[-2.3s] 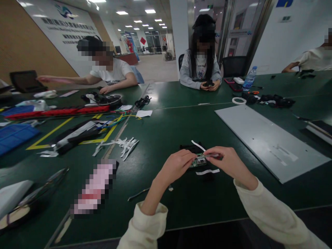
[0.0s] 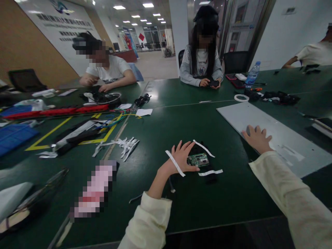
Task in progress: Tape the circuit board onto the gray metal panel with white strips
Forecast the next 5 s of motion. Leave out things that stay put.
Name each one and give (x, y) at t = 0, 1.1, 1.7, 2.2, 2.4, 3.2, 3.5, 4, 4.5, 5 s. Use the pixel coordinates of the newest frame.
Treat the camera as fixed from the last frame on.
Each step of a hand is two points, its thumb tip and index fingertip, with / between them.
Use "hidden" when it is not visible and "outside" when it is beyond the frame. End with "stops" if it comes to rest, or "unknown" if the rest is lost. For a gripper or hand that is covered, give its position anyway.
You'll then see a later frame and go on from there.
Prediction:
green circuit board on black bracket with cables: (198, 160) (197, 158) (196, 158) (195, 157) (195, 156) (199, 149) (204, 155) (203, 156) stops
gray metal panel: (270, 136) (254, 142) (253, 142) (250, 141) (247, 141) (213, 161) (202, 166) stops
white tape strip: (175, 163) (171, 164) (171, 164) (169, 164) (168, 164) (170, 155) (178, 158) (178, 159) (173, 163) (146, 200)
white tape strip: (211, 172) (213, 170) (216, 159) (219, 153) (220, 150) (223, 143) (223, 136) (222, 135) (242, 140) (240, 146)
white tape strip: (204, 148) (207, 146) (204, 144) (204, 143) (204, 141) (209, 136) (213, 144) (211, 146) stops
left hand: (199, 171)/(196, 142) (197, 168)/(197, 140) (196, 168)/(196, 141) (195, 167)/(195, 140) (195, 167)/(194, 138) (198, 160)/(201, 131) (203, 166)/(205, 139) (202, 168)/(203, 141) (197, 169)/(195, 137) (172, 178)/(169, 164)
right hand: (245, 130)/(249, 125) (223, 156)/(219, 153) (220, 164)/(219, 168) (258, 136)/(258, 135) (254, 138)/(254, 135) (228, 149)/(223, 141) (227, 140)/(226, 144) (226, 139)/(224, 142) (246, 146)/(244, 149) (246, 153)/(243, 153)

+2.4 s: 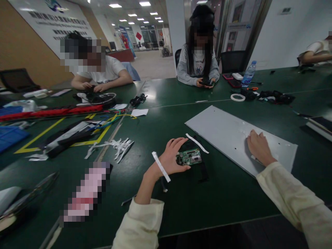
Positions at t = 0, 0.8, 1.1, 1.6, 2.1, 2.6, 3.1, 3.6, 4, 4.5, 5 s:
green circuit board on black bracket with cables: (189, 158) (193, 151) (199, 157) stops
gray metal panel: (242, 141) (207, 163) (196, 168) stops
white tape strip: (161, 167) (163, 157) (172, 161) (172, 161) (166, 166) (138, 204) (132, 215) (147, 212) (152, 218) (152, 226) (156, 223)
white tape strip: (214, 151) (218, 144) (218, 137) (216, 136) (236, 141) (235, 146) (235, 148) (232, 147) stops
white tape strip: (197, 143) (202, 138) (207, 145) stops
left hand: (189, 169)/(188, 140) (191, 162)/(194, 133) (197, 168)/(199, 140) (197, 169)/(197, 142) (191, 171)/(189, 139) (166, 181)/(163, 166) (160, 183)/(159, 175) (173, 183)/(166, 165) (175, 186)/(166, 169) (173, 187)/(169, 173) (174, 183)/(170, 166)
right hand: (249, 138)/(249, 135) (223, 150)/(218, 142) (221, 141)/(220, 145) (220, 140)/(218, 144) (241, 147)/(239, 149) (241, 154)/(238, 154) (240, 154)/(237, 155) (238, 153)/(236, 153) stops

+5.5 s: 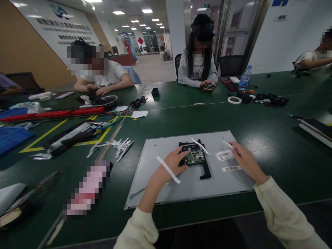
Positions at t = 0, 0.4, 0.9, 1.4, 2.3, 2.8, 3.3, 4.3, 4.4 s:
white tape strip: (169, 169) (168, 171) (176, 170) (187, 159) (187, 160) (187, 160) (188, 160) (200, 150) (201, 151)
white tape strip: (228, 145) (228, 145) (227, 145) (213, 145) (213, 145) (206, 145) (207, 148) (218, 144) (218, 145)
left hand: (185, 166)/(189, 152) (186, 165)/(190, 151) (195, 158)/(196, 144) (196, 146)/(199, 139) (195, 146)/(193, 133) (195, 147)/(195, 133) (194, 148)/(198, 141) (206, 148)/(201, 140) (207, 149)/(201, 138)
right hand: (232, 151)/(228, 148) (232, 150)/(228, 145) (232, 151)/(227, 144) (216, 150)/(214, 153) (216, 151)/(212, 150) (213, 153)/(209, 152) (212, 155)/(210, 157) (223, 149)/(220, 152) (222, 149)/(219, 152)

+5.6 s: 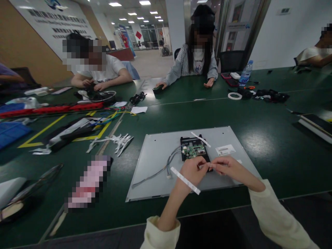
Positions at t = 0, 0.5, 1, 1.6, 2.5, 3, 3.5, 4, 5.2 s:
green circuit board on black bracket with cables: (195, 150) (195, 150) (195, 150) (195, 150) (195, 150) (195, 150) (195, 150) (195, 150) (199, 140)
gray metal panel: (191, 160) (191, 160) (191, 160) (191, 160) (191, 160) (191, 160) (191, 160) (191, 160) (203, 149)
white tape strip: (185, 181) (194, 184) (192, 180) (181, 190) (171, 146) (170, 153) (170, 150) (171, 153) (180, 137)
white tape strip: (209, 164) (209, 162) (210, 162) (207, 165) (207, 165) (207, 165) (207, 165) (207, 165) (209, 153)
white tape strip: (201, 139) (201, 139) (201, 139) (201, 139) (201, 139) (201, 139) (201, 139) (201, 139) (210, 133)
left hand: (209, 163)/(208, 169) (203, 162)/(201, 165) (202, 164)/(198, 165) (194, 170)/(193, 174) (169, 172)/(169, 162) (164, 168)/(170, 156) (168, 167)/(175, 154) (174, 161)/(176, 150) (157, 156)/(157, 145)
right hand: (212, 166)/(212, 172) (214, 160)/(215, 163) (216, 161)/(219, 159) (204, 196)/(193, 185) (178, 157)/(173, 154) (176, 165)/(172, 163) (176, 167)/(172, 164) (175, 190)/(173, 174) (178, 166)/(175, 151)

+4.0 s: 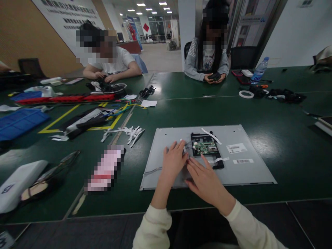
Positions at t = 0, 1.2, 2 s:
green circuit board on black bracket with cables: (205, 147) (211, 135) (257, 129)
gray metal panel: (204, 156) (216, 144) (263, 139)
white tape strip: (183, 146) (192, 131) (240, 117)
white tape strip: (221, 160) (222, 148) (271, 131)
white tape strip: (211, 136) (221, 129) hidden
left hand: (186, 153)/(187, 143) (170, 147)/(170, 137) (175, 150)/(176, 142)
right hand: (187, 181)/(185, 166) (190, 159)/(187, 145) (225, 127)/(229, 119)

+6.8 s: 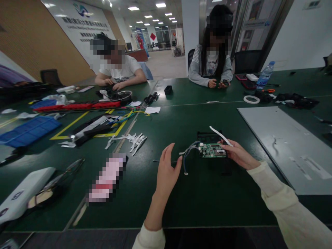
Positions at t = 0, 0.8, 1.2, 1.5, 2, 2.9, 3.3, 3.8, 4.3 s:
white tape strip: (187, 151) (180, 143) (191, 153) (191, 170) (196, 163) (201, 158) (198, 158) (198, 156) (185, 149)
left hand: (179, 157)/(175, 144) (171, 156)/(173, 153) (181, 162)/(185, 159) (190, 170)/(194, 171) (186, 166)/(191, 165) (187, 163)/(191, 164) (186, 162)/(190, 163) (186, 161)/(189, 160) (206, 150)/(208, 151)
right hand: (221, 146)/(219, 142) (219, 147)/(219, 142) (214, 156)/(212, 139) (198, 174)/(191, 167) (206, 164)/(202, 162) (208, 161)/(204, 155) (209, 152)/(206, 157) (211, 152)/(205, 152) (197, 167)/(188, 164)

